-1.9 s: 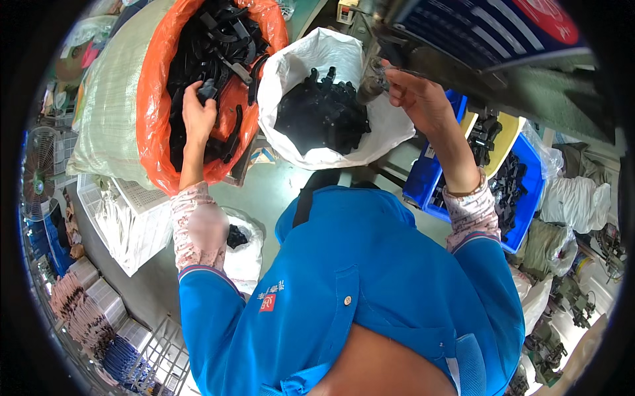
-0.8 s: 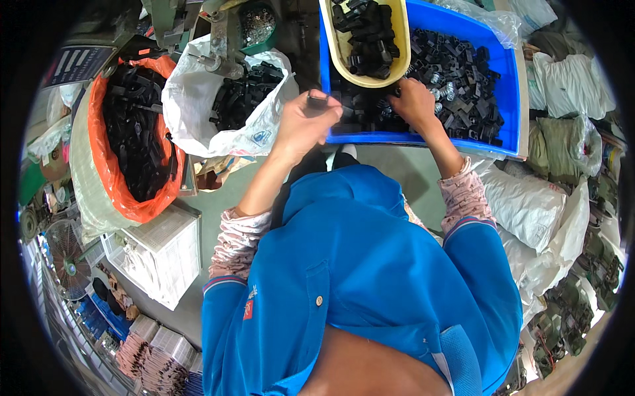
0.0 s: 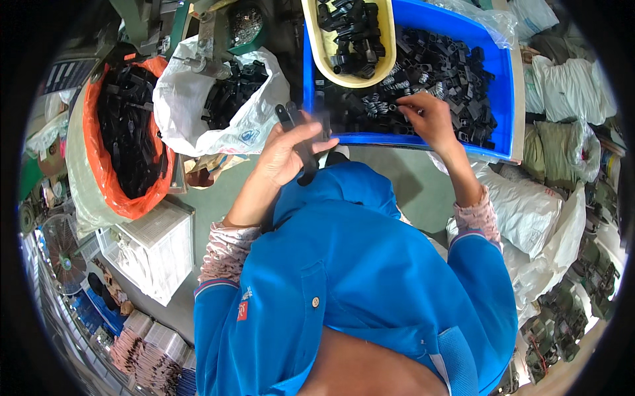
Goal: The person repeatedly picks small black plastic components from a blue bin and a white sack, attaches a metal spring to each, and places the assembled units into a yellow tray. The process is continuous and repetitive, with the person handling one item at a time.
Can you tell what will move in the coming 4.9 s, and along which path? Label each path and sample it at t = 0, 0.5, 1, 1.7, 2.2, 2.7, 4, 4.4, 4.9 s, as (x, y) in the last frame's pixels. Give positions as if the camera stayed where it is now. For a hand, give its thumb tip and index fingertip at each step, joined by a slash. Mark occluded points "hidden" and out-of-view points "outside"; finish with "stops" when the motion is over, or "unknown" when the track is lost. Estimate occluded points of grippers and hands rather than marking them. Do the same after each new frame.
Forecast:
curved black plastic lever: (301, 142) (294, 118) (314, 115) (298, 94) (299, 94) (295, 81) (309, 149) (315, 144) (284, 110)
small black plastic spring housing: (322, 124) (324, 113) (339, 111) (343, 92) (346, 86) (343, 80) (348, 87) (339, 102) (299, 94)
metal coil spring: hidden hidden (345, 103) (333, 81) (331, 85) (329, 81) (340, 103) hidden hidden
left hand: (312, 126)/(310, 118) (324, 125)/(318, 110) (342, 124)/(339, 101) (326, 91)/(322, 87) (326, 92)/(320, 90) (322, 81)/(322, 76) (330, 124)/(336, 105) (336, 119)/(338, 99) (303, 110)/(286, 111)
right hand: (404, 108)/(400, 101) (384, 100)/(386, 93) (361, 111)/(352, 100) (360, 96)/(353, 89) (363, 90)/(356, 77) (360, 84)/(353, 71) (363, 75)/(355, 71) (353, 94)/(347, 89) (346, 53)/(338, 45)

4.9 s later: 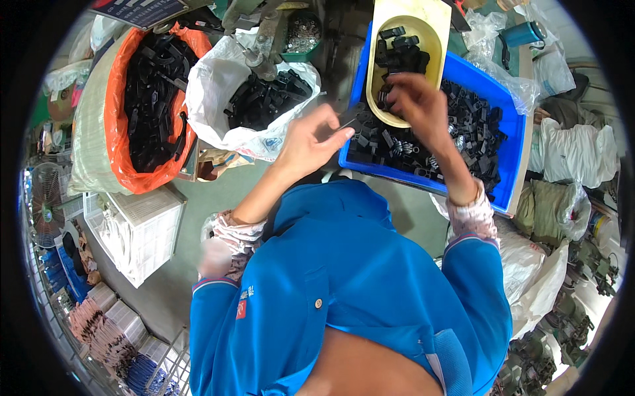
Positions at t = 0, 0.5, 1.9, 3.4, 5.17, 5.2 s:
curved black plastic lever: (330, 130) (289, 99) (243, 57) (247, 58) hidden hidden
small black plastic spring housing: (348, 119) (306, 92) hidden hidden hidden hidden
black plastic hinge piece: hidden (387, 51) (263, 49) (282, 47) hidden hidden
left hand: (348, 134)/(331, 131) (296, 112)/(283, 113) (232, 72)/(241, 50) (235, 75)/(235, 64) (190, 137)/(182, 128) (187, 134)/(179, 126)
right hand: (396, 94)/(391, 84) (399, 56)/(399, 45) (263, 58)/(264, 43) (305, 40)/(302, 40) (288, 39)/(288, 40) (297, 38)/(296, 38)

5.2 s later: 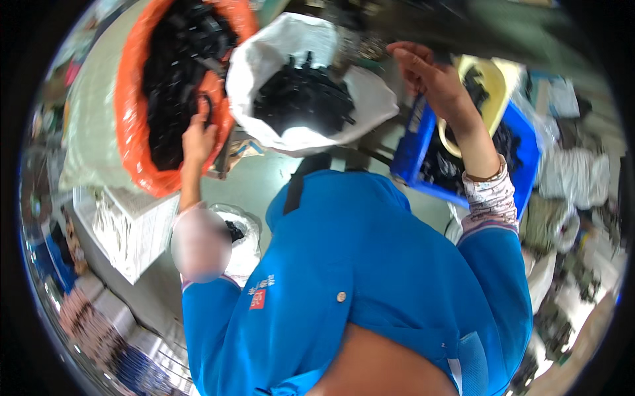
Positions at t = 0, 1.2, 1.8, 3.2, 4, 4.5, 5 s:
curved black plastic lever: (206, 109) (429, 215) (414, 183) (404, 197) (400, 151) (399, 180) (397, 200)
small black plastic spring housing: hidden (441, 218) (427, 178) (414, 176) (436, 163) (442, 158) (454, 163)
metal coil spring: hidden hidden hidden (423, 177) (425, 159) (430, 155) (441, 170)
left hand: (212, 124)/(202, 113) (432, 223)/(443, 210) (430, 191)/(424, 170) (423, 160)/(415, 154) (423, 167)/(419, 154) (422, 158)/(414, 148) (430, 188)/(430, 170)
right hand: (401, 56)/(389, 51) (451, 217)/(441, 216) (436, 156)/(437, 155) (434, 187)/(433, 178) (447, 168)/(441, 155) (457, 163)/(453, 152) (469, 164)/(461, 151)

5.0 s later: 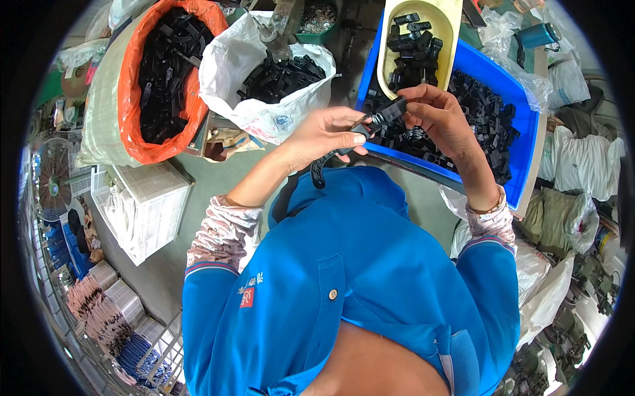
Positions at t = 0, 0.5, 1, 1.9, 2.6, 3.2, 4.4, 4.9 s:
curved black plastic lever: (327, 154) (333, 151) (351, 131) (304, 90) (272, 71) (254, 40) (262, 32) (262, 35)
small black plastic spring housing: (393, 110) (385, 115) (372, 130) (323, 81) hidden hidden hidden hidden
black plastic hinge piece: hidden hidden hidden (368, 64) (298, 51) (272, 36) (281, 27) (291, 30)
left hand: (362, 138)/(369, 123) (368, 137)/(374, 122) (366, 140)/(348, 134) (316, 100)/(301, 101) (277, 81)/(261, 80) (247, 54)/(247, 41) (260, 41)/(262, 29) (260, 45)/(254, 35)
right hand: (410, 107)/(401, 96) (400, 114)/(392, 103) (389, 136)/(380, 126) (373, 72)/(367, 58) (305, 42)/(307, 42) (280, 37)/(277, 30) (292, 23)/(288, 22) (299, 25)/(296, 24)

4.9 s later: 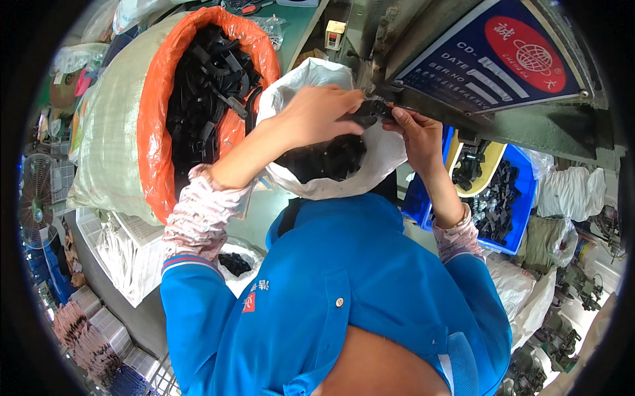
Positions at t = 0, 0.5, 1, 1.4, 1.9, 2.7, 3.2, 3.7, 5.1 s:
curved black plastic lever: hidden hidden hidden hidden hidden (200, 145) (269, 160) (431, 255) (439, 215)
small black plastic spring housing: hidden hidden hidden hidden hidden hidden (457, 212) (454, 241) (454, 218)
left hand: (359, 124)/(349, 107) (349, 125)/(345, 112) (348, 128)/(346, 115) (331, 157)/(338, 137) (219, 134)/(217, 126) (174, 156)/(168, 147) (261, 187)/(245, 132) (455, 239)/(459, 225) (452, 227)/(455, 213)
right hand: (398, 110)/(389, 103) (407, 81)/(399, 73) (411, 86)/(405, 80) (401, 104)/(394, 100) (390, 100)/(378, 92) (435, 202)/(436, 196) (464, 219)/(462, 207) (462, 245)/(453, 235) (472, 221)/(473, 217)

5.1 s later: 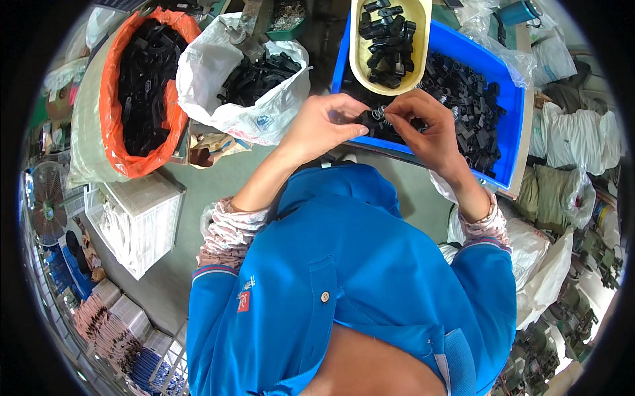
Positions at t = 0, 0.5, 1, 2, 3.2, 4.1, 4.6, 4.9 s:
curved black plastic lever: (339, 117) (326, 114) (310, 102) (306, 155) (328, 155) (298, 97) (283, 67) (280, 63)
small black plastic spring housing: (365, 119) (350, 107) (350, 93) (360, 89) (359, 116) (317, 82) (300, 57) (296, 55)
metal coil spring: (378, 114) (355, 106) (335, 81) (345, 85) hidden hidden hidden hidden
left hand: (364, 131)/(366, 113) (357, 123)/(353, 93) (340, 93)/(331, 74) (310, 92)/(322, 92) (356, 134)/(363, 111) (312, 99)/(297, 106) (294, 73)/(281, 80) (284, 77)/(270, 79)
right hand: (389, 119)/(389, 112) (368, 107)/(366, 98) (364, 102)/(358, 93) (379, 95)/(372, 85) (374, 112)/(371, 103) (383, 25)/(369, 21) (390, 32)/(381, 23) (368, 44)/(361, 29)

